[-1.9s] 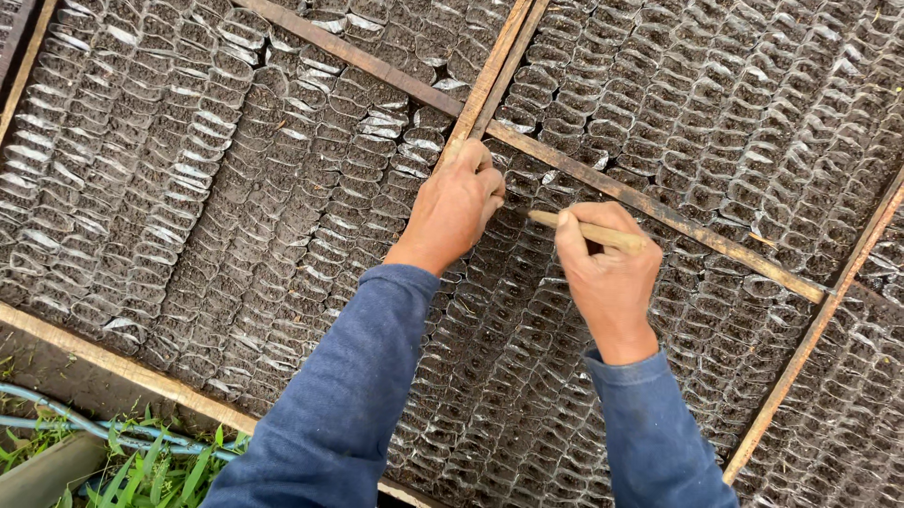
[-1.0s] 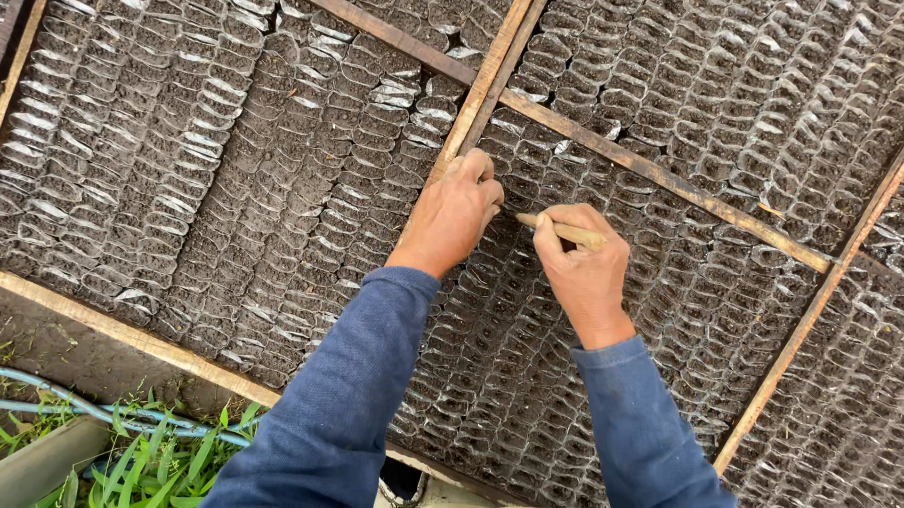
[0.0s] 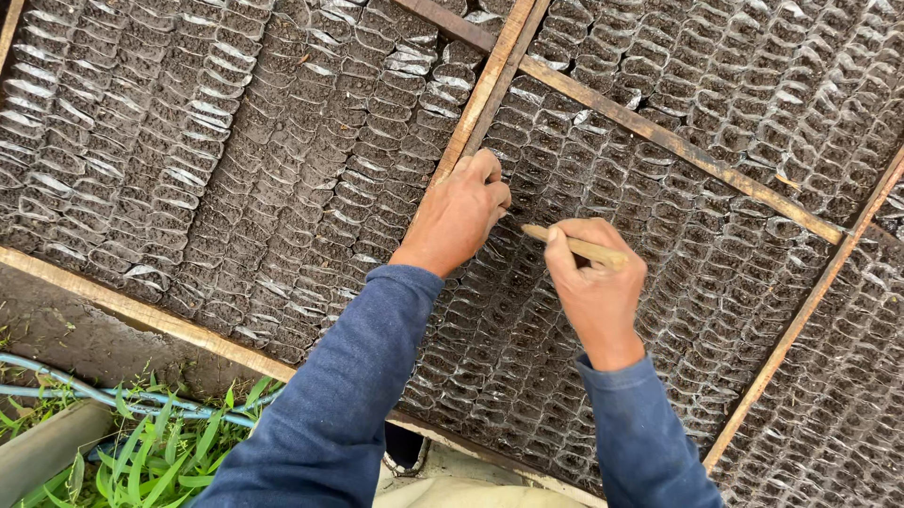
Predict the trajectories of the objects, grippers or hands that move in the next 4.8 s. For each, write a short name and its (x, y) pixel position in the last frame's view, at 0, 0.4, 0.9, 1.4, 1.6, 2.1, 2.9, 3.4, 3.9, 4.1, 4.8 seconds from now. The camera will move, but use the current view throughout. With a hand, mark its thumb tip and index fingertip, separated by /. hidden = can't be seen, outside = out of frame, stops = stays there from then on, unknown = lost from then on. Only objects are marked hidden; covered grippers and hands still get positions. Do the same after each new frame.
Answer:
pointed wooden stick (dibber): (573, 246) (563, 259) (549, 272) (540, 290) (550, 311) (523, 319) (500, 346) (500, 377) (488, 405) (474, 390) (484, 412)
left hand: (501, 212)/(499, 212) (496, 227)/(493, 224) (486, 242)/(483, 238) (480, 257)/(477, 255) (477, 258)/(472, 255) (473, 280)/(466, 277) (453, 311)/(449, 308) (447, 316)/(443, 313) (434, 346)/(428, 341) (431, 344)/(426, 343) (426, 353)/(422, 350)
right hand: (556, 226)/(553, 234) (548, 242)/(542, 247) (535, 253)/(531, 259) (528, 273)/(524, 277) (536, 290)/(531, 299) (508, 301)/(505, 306) (485, 327)/(483, 334) (483, 356)/(477, 360) (476, 385)/(468, 386) (460, 371)/(457, 375) (465, 394)/(462, 401)

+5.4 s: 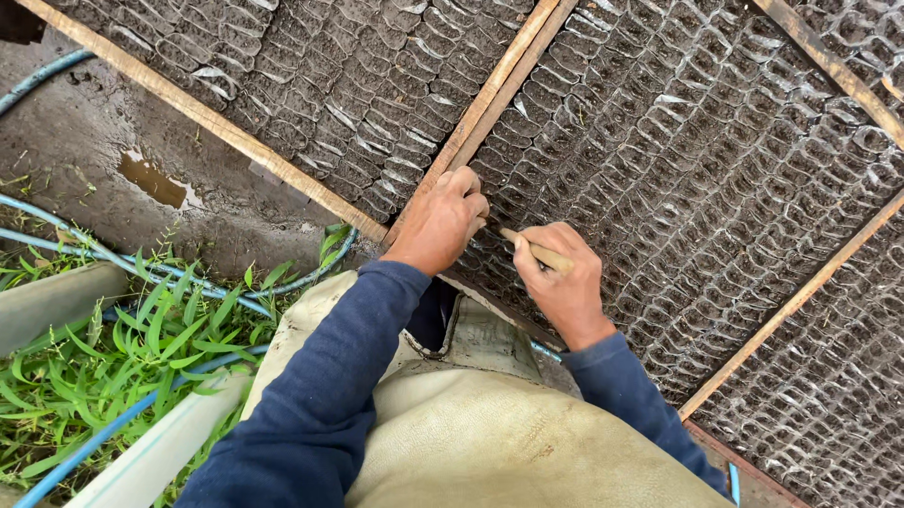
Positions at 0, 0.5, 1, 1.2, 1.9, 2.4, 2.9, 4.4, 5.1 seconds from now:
pointed wooden stick (dibber): (537, 251) (529, 279) (506, 292) (515, 308) (489, 322) (470, 302) (480, 278) (526, 200) (560, 169)
left hand: (483, 223)/(479, 219) (466, 242)/(460, 237) (468, 242)/(459, 240) (451, 248)/(445, 246) (419, 250)/(413, 248) (413, 249)/(414, 246) (428, 241)/(424, 240) (454, 178)/(468, 172) (468, 148)/(492, 139)
right hand: (519, 230)/(515, 240) (512, 263)/(509, 270) (487, 277)/(489, 283) (492, 291)/(493, 298) (467, 311)/(467, 315) (451, 291)/(448, 295) (459, 266)/(462, 272) (508, 184)/(503, 185) (545, 147)/(539, 147)

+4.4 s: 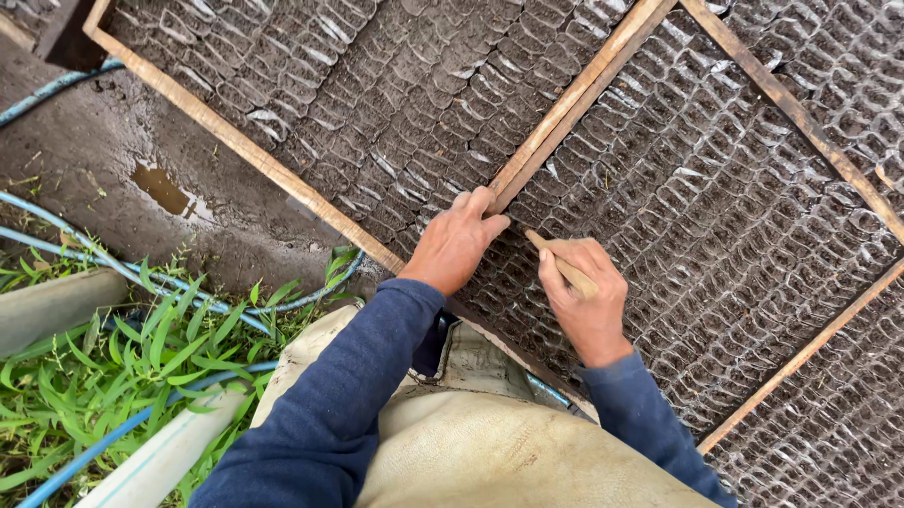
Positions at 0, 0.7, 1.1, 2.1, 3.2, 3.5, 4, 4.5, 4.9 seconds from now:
pointed wooden stick (dibber): (561, 264) (594, 240) (599, 214) (648, 167) (692, 128) (698, 120) (723, 92) (725, 66) (748, 55)
left hand: (487, 232)/(501, 227) (502, 206)/(525, 200) (515, 190)/(539, 185) (550, 154)/(569, 152) (587, 99)/(608, 96) (595, 98)/(607, 101) (602, 83)/(623, 81) (616, 68)/(645, 57) (612, 65)/(643, 55)
right hand: (544, 248)/(540, 248) (582, 219)/(576, 218) (588, 196)/(584, 197) (632, 147)/(628, 148) (688, 103)/(678, 104) (688, 96)/(682, 100) (717, 67)/(710, 68) (717, 47)/(713, 48) (739, 33)/(734, 35)

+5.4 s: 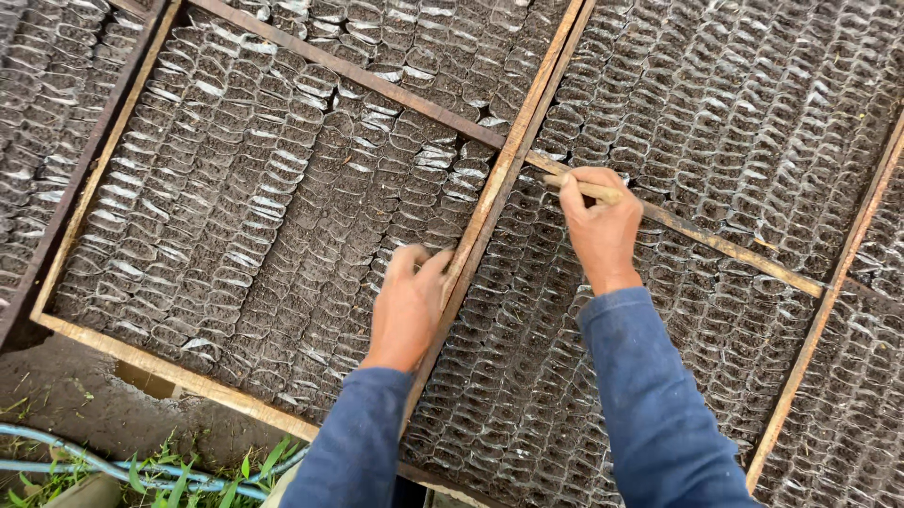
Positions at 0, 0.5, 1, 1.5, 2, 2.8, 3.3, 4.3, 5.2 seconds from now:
pointed wooden stick (dibber): (582, 188) (553, 291) outside outside outside outside outside outside (406, 499)
left hand: (441, 276)/(450, 259) (188, 320)/(184, 295) (135, 303)/(139, 284) (13, 389)/(9, 368) (124, 363)/(136, 338) (209, 400)/(236, 384) (283, 395)/(301, 387) (363, 433)/(380, 425) (370, 423)/(392, 410)
right hand: (569, 177)/(568, 175) (530, 281)/(531, 289) outside outside outside outside outside (376, 492)/(377, 494) (401, 468)/(399, 468)

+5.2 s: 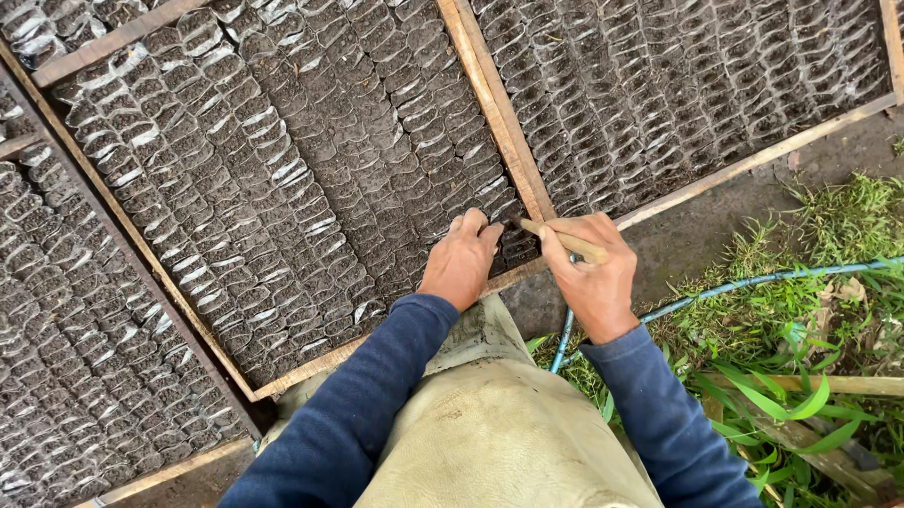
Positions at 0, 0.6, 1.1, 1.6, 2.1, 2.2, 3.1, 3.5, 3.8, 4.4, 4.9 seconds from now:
pointed wooden stick (dibber): (564, 240) (547, 207) (552, 203) (523, 196) (520, 187) (519, 181) (502, 131) (480, 110) (476, 91) (462, 65) (458, 26)
left hand: (493, 252)/(499, 230) (476, 232)/(481, 210) (476, 204)/(471, 197) (473, 192)/(465, 195) (477, 197)/(471, 198) (477, 195)/(472, 194) (459, 167)/(455, 160) (446, 145)/(444, 140) (443, 135)/(440, 131) (431, 113)/(428, 101) (418, 98)/(415, 85)
right hand: (539, 227)/(538, 228) (521, 197)/(524, 199) (530, 192)/(531, 194) (500, 184)/(499, 186) (497, 174)/(495, 176) (494, 170)/(495, 172) (479, 118)/(477, 121) (455, 104)/(456, 107) (448, 84)/(449, 85) (439, 58)/(437, 59) (430, 19)/(430, 22)

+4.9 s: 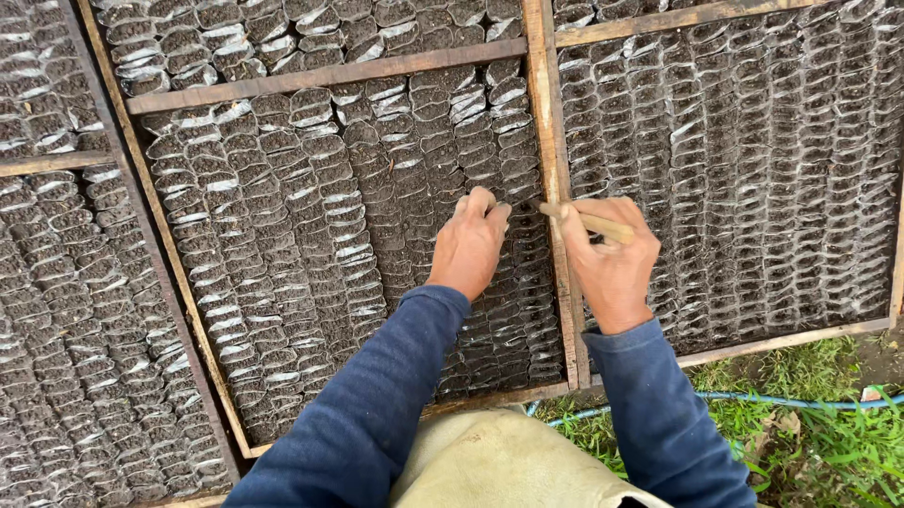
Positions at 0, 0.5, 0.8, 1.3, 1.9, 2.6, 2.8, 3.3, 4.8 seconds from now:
pointed wooden stick (dibber): (586, 222) (564, 190) (562, 167) (569, 136) (571, 105) (554, 73) (560, 65) (541, 66) (511, 85)
left hand: (505, 227)/(506, 214) (504, 201)/(505, 190) (502, 184)/(504, 173) (494, 160)/(502, 143) (499, 142)/(500, 133) (480, 113)/(491, 110) (473, 90)/(483, 88) (446, 74)/(438, 71) (447, 80)/(450, 79)
right hand: (561, 204)/(561, 208) (546, 175)/(546, 173) (539, 154)/(542, 154) (552, 118)/(549, 121) (550, 87)/(551, 84) (538, 59)/(538, 56) (544, 46)/(541, 45) (524, 52)/(518, 50) (493, 69)/(496, 73)

